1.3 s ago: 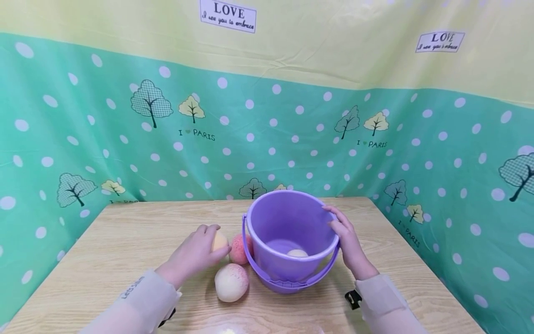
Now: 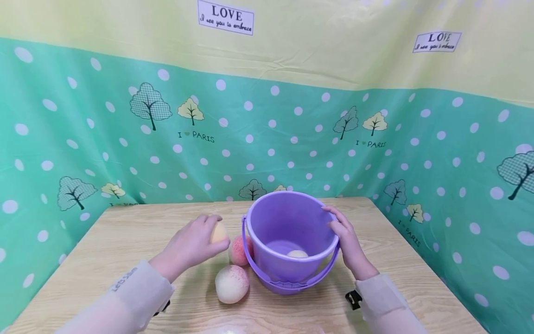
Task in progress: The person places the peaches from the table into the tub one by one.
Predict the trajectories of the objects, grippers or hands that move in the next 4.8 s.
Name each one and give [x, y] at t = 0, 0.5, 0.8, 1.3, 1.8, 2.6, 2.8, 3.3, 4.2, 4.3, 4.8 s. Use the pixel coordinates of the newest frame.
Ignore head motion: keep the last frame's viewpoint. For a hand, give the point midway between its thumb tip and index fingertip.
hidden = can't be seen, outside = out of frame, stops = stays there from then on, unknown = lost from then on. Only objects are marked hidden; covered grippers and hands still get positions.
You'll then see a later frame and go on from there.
yellow peach with red blush: [215, 234] [217, 231] [217, 230] [216, 228] [218, 226] [220, 221] [221, 219] [226, 218] [229, 211] [229, 211] [233, 209]
left hand: [218, 231] [220, 229] [221, 228] [219, 227] [221, 223] [223, 218] [226, 215] [230, 216] [236, 209] [237, 209] [240, 206]

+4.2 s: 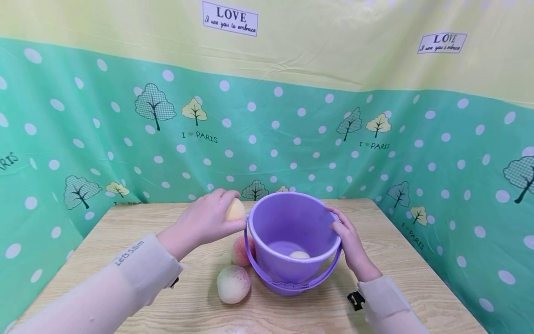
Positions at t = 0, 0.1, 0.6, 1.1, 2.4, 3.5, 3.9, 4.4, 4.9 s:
yellow peach with red blush: [232, 212] [232, 211] [236, 209] [243, 206] [273, 209] [292, 212] [295, 214] [299, 216] [299, 218]
left hand: [239, 209] [239, 209] [243, 206] [248, 204] [279, 207] [298, 211] [301, 212] [306, 214] [305, 217]

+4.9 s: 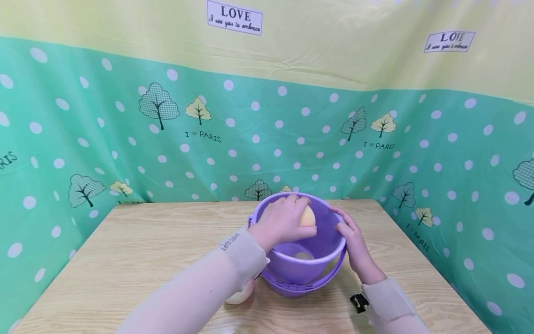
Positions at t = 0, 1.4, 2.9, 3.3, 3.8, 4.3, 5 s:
yellow peach with red blush: [304, 218] [284, 243] stops
left hand: [309, 217] [308, 221] [300, 209] [286, 208] [267, 211] [256, 214] [254, 221]

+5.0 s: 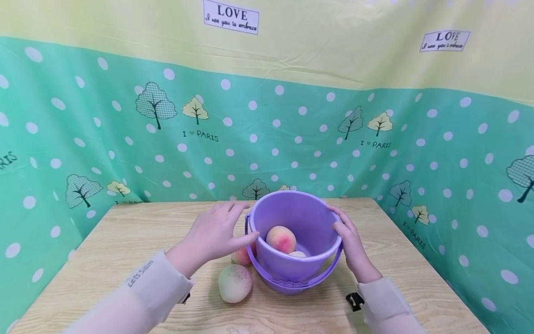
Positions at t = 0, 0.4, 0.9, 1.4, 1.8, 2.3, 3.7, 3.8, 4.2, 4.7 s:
left hand: [251, 220] [248, 223] [242, 231] [241, 244] [241, 249] [240, 252] [240, 259] [240, 260] [240, 262] [240, 268]

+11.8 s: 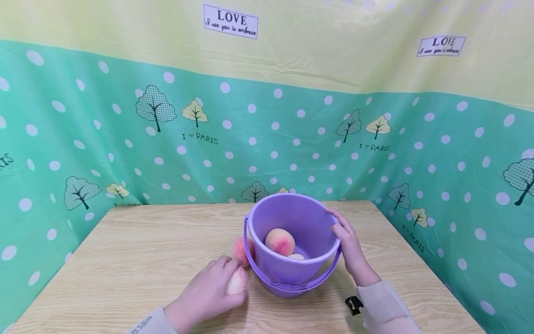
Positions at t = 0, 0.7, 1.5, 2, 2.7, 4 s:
pale white peach with pink speckles: [232, 282] [231, 279] [228, 277] [226, 275] [225, 273] [226, 268]
left hand: [239, 282] [236, 279] [233, 278] [232, 273] [231, 271] [233, 267]

